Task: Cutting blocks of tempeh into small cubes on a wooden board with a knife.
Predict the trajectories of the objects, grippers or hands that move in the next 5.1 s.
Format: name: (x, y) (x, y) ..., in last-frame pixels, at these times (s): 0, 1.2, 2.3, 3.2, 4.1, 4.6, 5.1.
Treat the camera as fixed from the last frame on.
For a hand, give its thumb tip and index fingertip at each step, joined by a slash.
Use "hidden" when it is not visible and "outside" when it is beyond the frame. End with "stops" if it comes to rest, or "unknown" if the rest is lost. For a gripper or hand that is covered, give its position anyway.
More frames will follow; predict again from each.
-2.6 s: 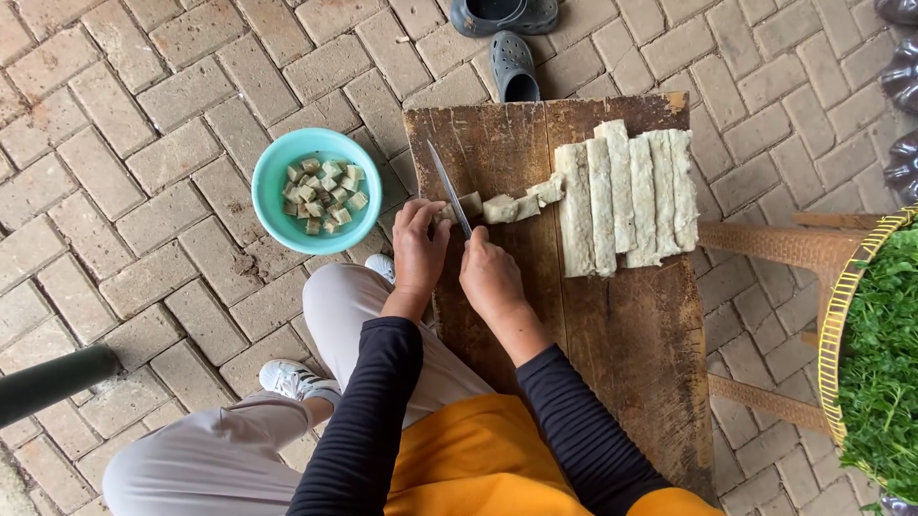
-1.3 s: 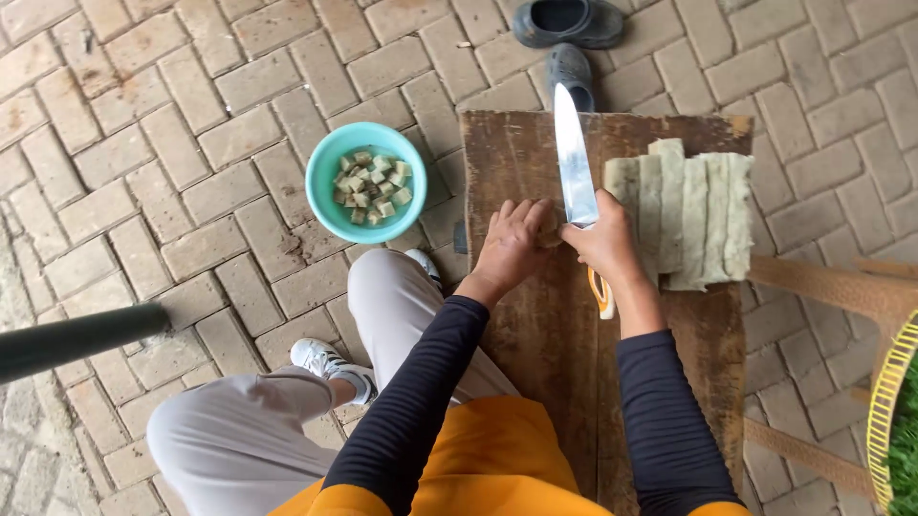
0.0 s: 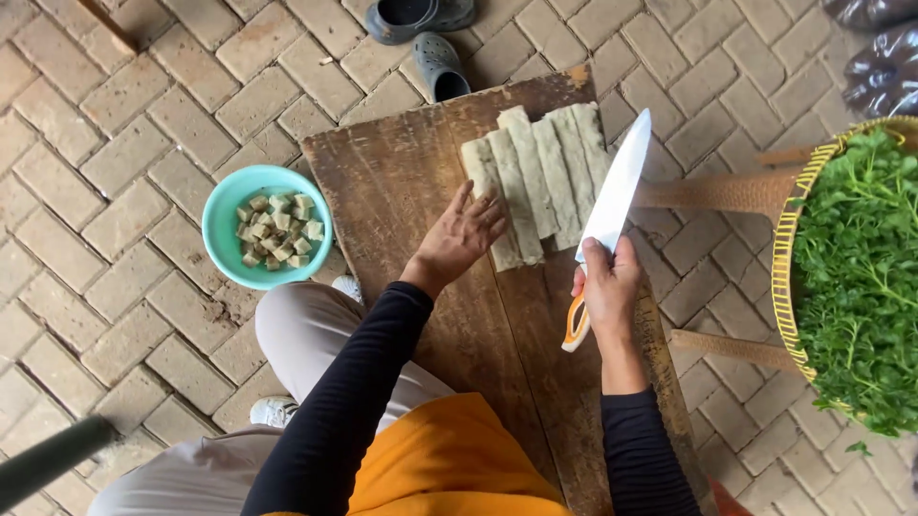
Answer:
kitchen knife with orange handle: (605, 229) (443, 219) (442, 212) (418, 220) (417, 217) (425, 230) (430, 225)
tempeh strip, cut into cubes: (489, 198) (399, 221) (374, 242) (364, 235) (357, 240) (346, 277) (336, 278)
left hand: (480, 236)/(511, 217) (435, 230)/(419, 203) (435, 238)/(405, 193) (416, 236)/(403, 212) (409, 230)/(403, 211) (404, 259)/(376, 227) (397, 265)/(372, 234)
right hand: (590, 239)/(592, 250) (456, 245)/(468, 243) (463, 247)/(468, 241) (438, 254)/(445, 252) (443, 259)/(443, 252) (452, 266)/(455, 263) (443, 255)/(454, 255)

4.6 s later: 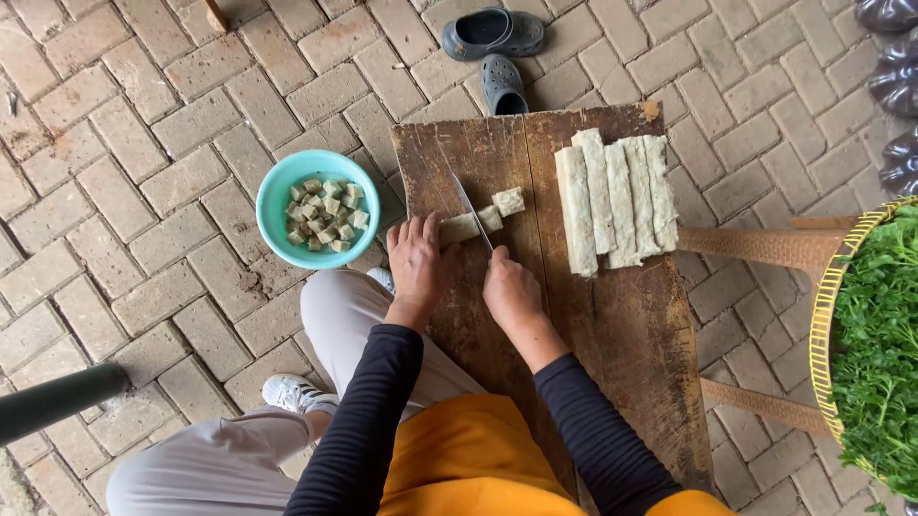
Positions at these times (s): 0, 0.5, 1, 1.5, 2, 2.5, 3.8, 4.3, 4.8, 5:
kitchen knife with orange handle: (476, 222) (485, 217) (462, 220) (454, 214) (468, 224) (446, 233) (446, 225) (439, 212) (441, 227) (429, 229)
tempeh strip, cut into cubes: (456, 228) (459, 219) (464, 221) (466, 219) (462, 220) (466, 217) stops
left hand: (455, 245)/(436, 210) (446, 250)/(431, 215) (454, 248)/(441, 220) (452, 244)/(440, 217) (423, 237)/(402, 218) (434, 238)/(414, 230) (425, 234)/(408, 229) (425, 238)/(402, 228) stops
right hand: (496, 261)/(499, 258) (493, 247)/(503, 249) (475, 250)/(485, 252) (475, 246)/(478, 244) (479, 256)/(488, 257) (459, 263)/(470, 262) (457, 256)/(468, 256) (457, 245)/(462, 240) (451, 261)/(461, 260) (440, 261)/(451, 261)

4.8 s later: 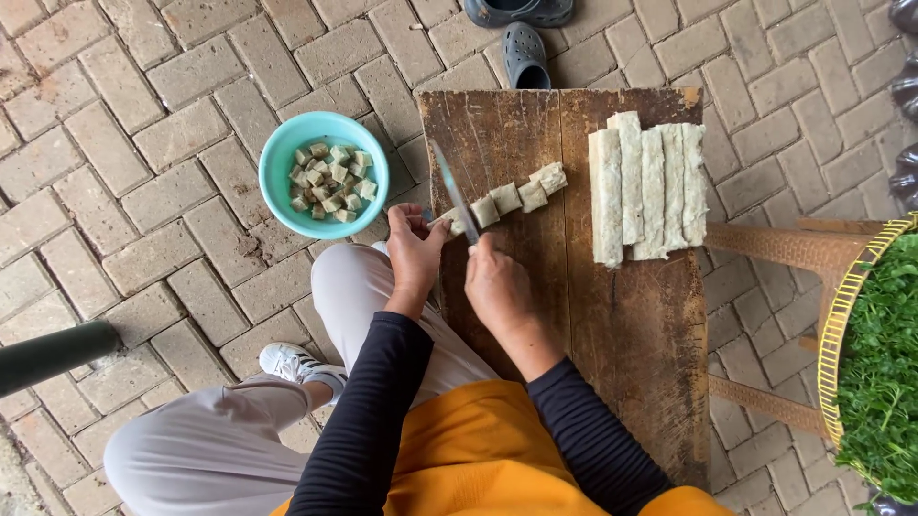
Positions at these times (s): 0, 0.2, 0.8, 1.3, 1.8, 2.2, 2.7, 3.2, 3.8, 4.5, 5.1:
kitchen knife with orange handle: (463, 212) (450, 214) (444, 211) (551, 209) (545, 171) (511, 132) (329, 134) (461, 144) (711, 260) (564, 214) (531, 199)
tempeh strip, cut into cubes: (495, 204) (494, 203) (498, 199) (502, 194) (516, 168) (492, 160) (293, 160) hidden hidden hidden hidden
tempeh strip, cut into cubes: (605, 198) (605, 198) (605, 198) (605, 198) (605, 198) (605, 198) (605, 198) (605, 198) (591, 200) (484, 206) (475, 210)
left hand: (446, 221)/(418, 210) (444, 219)/(416, 210) (440, 220)/(412, 204) (464, 216)/(459, 181) (510, 213)/(518, 136) (488, 196)/(486, 147) (306, 171)/(255, 129) (312, 152)/(293, 124) (577, 225)/(623, 214) (519, 215)/(502, 187) (518, 206)/(513, 184)
right hand: (472, 249)/(481, 248) (460, 248)/(470, 249) (468, 255)/(468, 250) (542, 224)/(540, 231) (540, 193)/(540, 169) (505, 157)/(500, 145) (327, 153)/(329, 109) (440, 176)/(448, 174) (684, 267)/(690, 267) (563, 248)/(564, 257) (537, 233)/(549, 235)

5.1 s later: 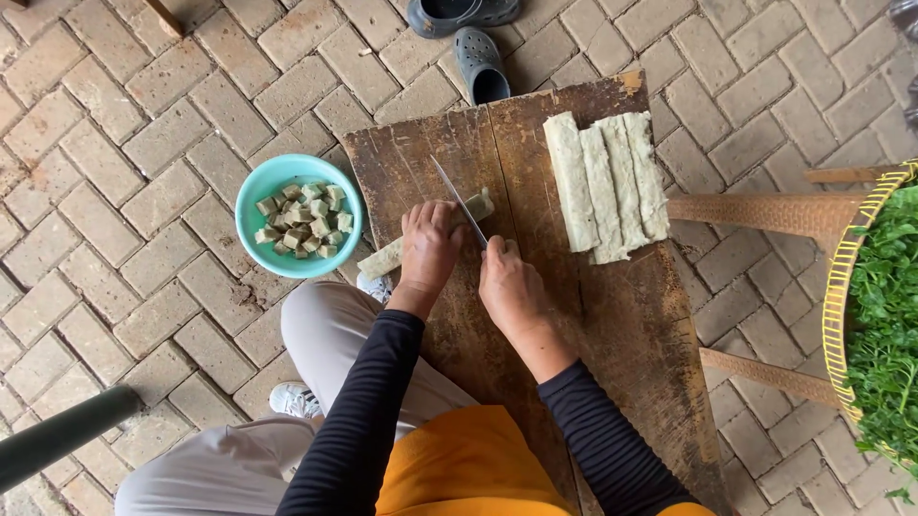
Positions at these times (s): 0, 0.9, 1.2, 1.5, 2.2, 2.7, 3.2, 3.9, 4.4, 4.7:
kitchen knife with orange handle: (470, 219) (464, 214) (459, 204) (468, 222) (445, 222) (437, 213) (458, 231) (422, 230) (429, 234) (444, 234)
tempeh strip, cut into cubes: (426, 234) (423, 236) (426, 236) (422, 230) (431, 231) (431, 230) (436, 233) (436, 227) (440, 231) (444, 226)
left hand: (462, 227)/(452, 206) (460, 228)/(453, 207) (459, 225)/(451, 205) (461, 229)/(432, 186) (439, 236)/(429, 218) (438, 233)/(431, 218) (420, 253)/(391, 229) (409, 245)/(388, 243) (406, 247)/(383, 245) (387, 250)/(368, 242)
right hand: (482, 253)/(495, 253) (492, 254)/(494, 248) (483, 246)/(485, 232) (496, 262)/(498, 251) (468, 263)/(472, 255) (458, 250)/(460, 246) (470, 267)/(479, 268) (439, 264)/(447, 263) (450, 268)/(455, 270) (453, 266)/(464, 262)

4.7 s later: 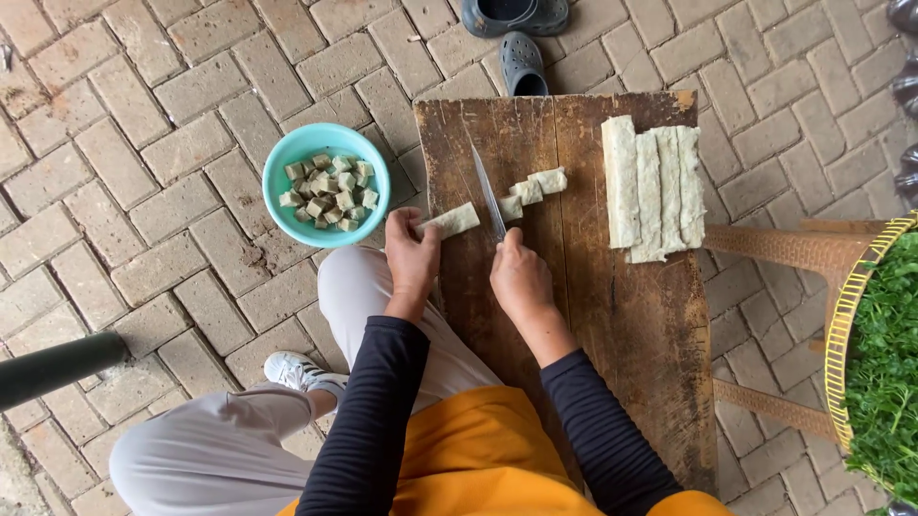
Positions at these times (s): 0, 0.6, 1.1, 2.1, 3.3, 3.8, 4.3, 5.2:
kitchen knife with orange handle: (493, 212) (463, 214) (460, 209) (443, 215) (546, 168) (361, 126) (493, 105) (724, 221)
tempeh strip, cut into cubes: (488, 208) (491, 207) (494, 205) (494, 195) (515, 202) (343, 162) hidden hidden
left hand: (433, 221)/(414, 211) (442, 224)/(405, 204) (442, 226)/(402, 202) (440, 224)/(414, 212) (489, 220)/(508, 167) (343, 178)/(323, 142) (392, 169)/(387, 165) (450, 147)/(455, 126)
right hand: (498, 244)/(508, 243) (471, 248)/(482, 247) (480, 247)/(483, 242) (463, 257)/(466, 253) (535, 178)/(532, 173) (354, 133)/(355, 132) (486, 111)/(486, 115) (699, 229)/(706, 232)

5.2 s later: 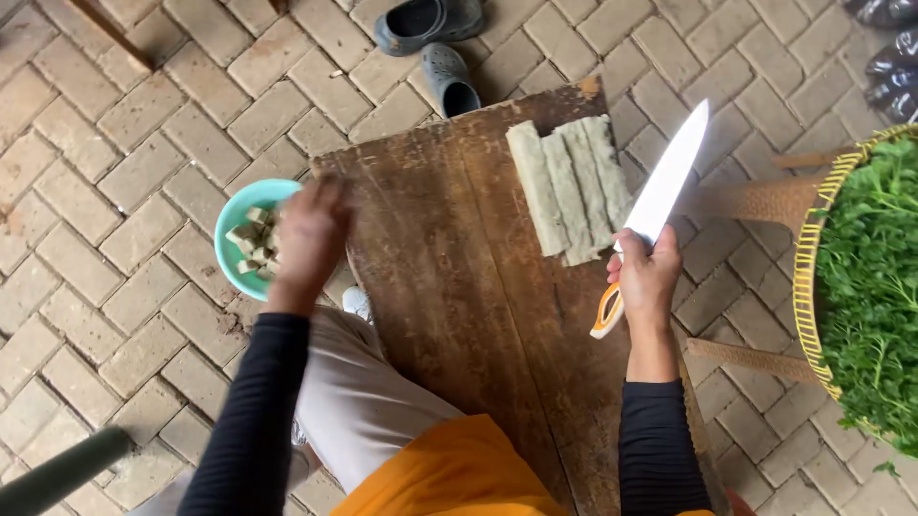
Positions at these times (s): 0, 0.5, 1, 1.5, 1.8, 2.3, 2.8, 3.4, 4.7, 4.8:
kitchen knife with orange handle: (647, 219) (656, 245) (568, 244) (450, 216) (440, 210) (438, 210) (432, 208) (440, 202) (402, 210) (410, 214)
tempeh strip: (538, 189) (530, 183) (409, 222) (402, 238) stops
left hand: (348, 206)/(347, 185) (510, 219)/(557, 203) (439, 225)/(444, 206) (433, 211)/(418, 202) (430, 209)/(419, 207) (429, 207)/(417, 209) (425, 207)/(417, 209) (418, 208)/(408, 202) (407, 227)/(402, 221) (408, 226)/(402, 221)
right hand: (623, 233)/(632, 233) (635, 252)/(639, 258) (559, 258)/(558, 261) (469, 244)/(475, 244) (462, 239)/(467, 241) (458, 237)/(467, 240) (458, 242)/(463, 238) (470, 237)/(468, 231) (430, 240)/(432, 237) (438, 250)/(441, 247)

